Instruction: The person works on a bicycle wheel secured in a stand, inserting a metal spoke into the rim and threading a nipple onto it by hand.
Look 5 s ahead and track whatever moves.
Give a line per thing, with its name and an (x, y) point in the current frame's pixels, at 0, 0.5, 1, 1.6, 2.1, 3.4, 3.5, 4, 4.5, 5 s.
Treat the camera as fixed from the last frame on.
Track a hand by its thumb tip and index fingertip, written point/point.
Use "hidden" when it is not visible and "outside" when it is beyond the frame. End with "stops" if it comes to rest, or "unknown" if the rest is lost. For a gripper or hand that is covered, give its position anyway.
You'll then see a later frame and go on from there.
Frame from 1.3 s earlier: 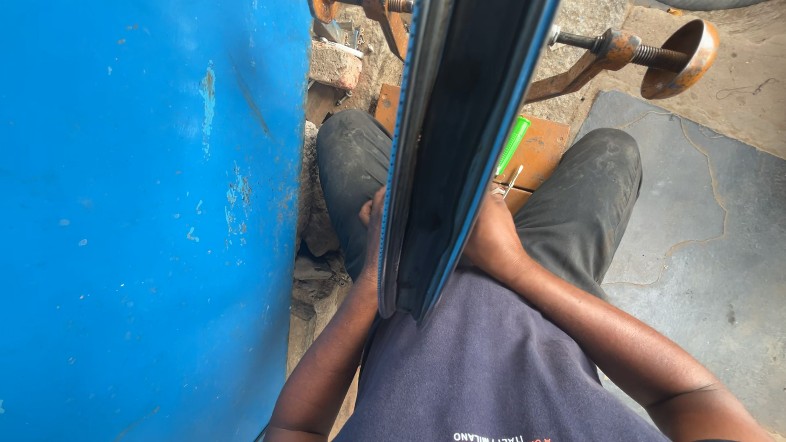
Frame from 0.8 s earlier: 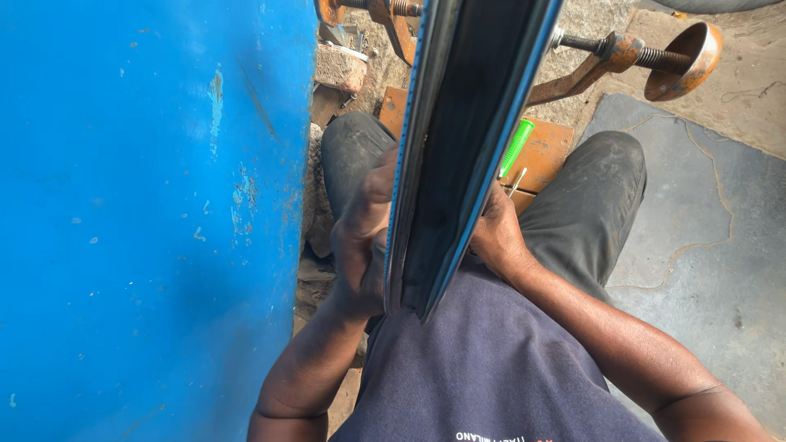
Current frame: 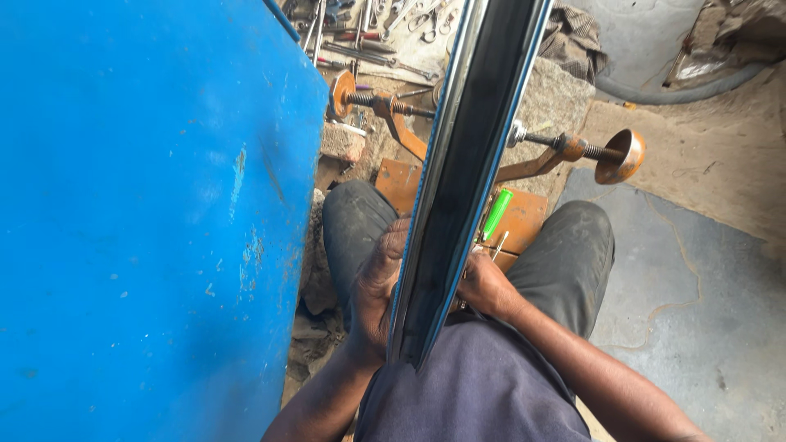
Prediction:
bicycle wheel with chrome rim: (464, 166) (470, 157) (469, 157) (470, 159) (462, 154) (446, 173) (446, 171) (461, 161) (454, 143) (448, 153)
small ring-shaped metal spoke wrench: (478, 250) (480, 246) (488, 250) (506, 250) (507, 242) (507, 227) stops
left hand: (423, 278)/(439, 246) (420, 266)/(441, 231) (443, 276)/(439, 217) (411, 263)/(420, 269) (380, 250)/(387, 254) (395, 267)/(392, 248) (401, 271)/(396, 249) (439, 100)/(428, 88) (421, 97)/(422, 92) (420, 78)/(422, 44)
right hand: (444, 277)/(441, 260) (445, 277)/(447, 266) (448, 280)/(447, 254) (508, 239)/(506, 243) (516, 240)/(513, 232) (476, 283)/(476, 277) (483, 288)/(479, 290) (502, 155)/(502, 148) (482, 198)/(490, 150) (513, 266)/(508, 236)

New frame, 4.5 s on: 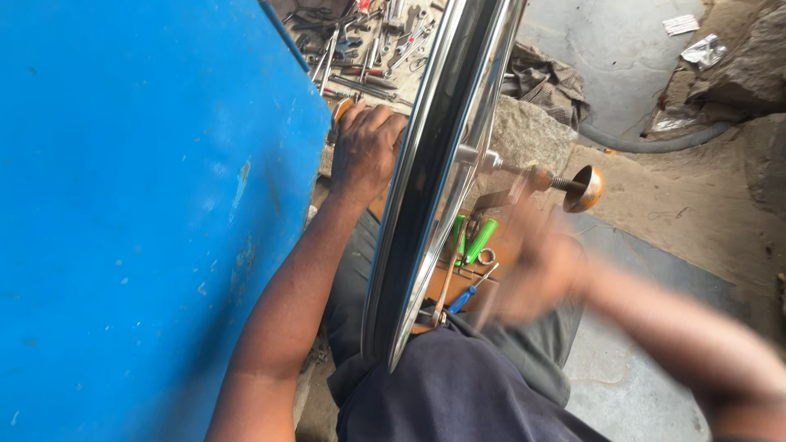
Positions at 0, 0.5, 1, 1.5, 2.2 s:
bicycle wheel with chrome rim: (436, 172) (428, 180) (414, 197) (406, 207) (406, 207)
left hand: (406, 129)/(408, 125) (402, 111)/(406, 81) (289, 385)/(348, 224) (290, 389)/(338, 224) (306, 400)/(344, 216)
right hand: (456, 221)/(466, 179) (494, 294)/(489, 264) (521, 263)/(521, 245) (541, 221)/(539, 214) (530, 228)/(528, 220)

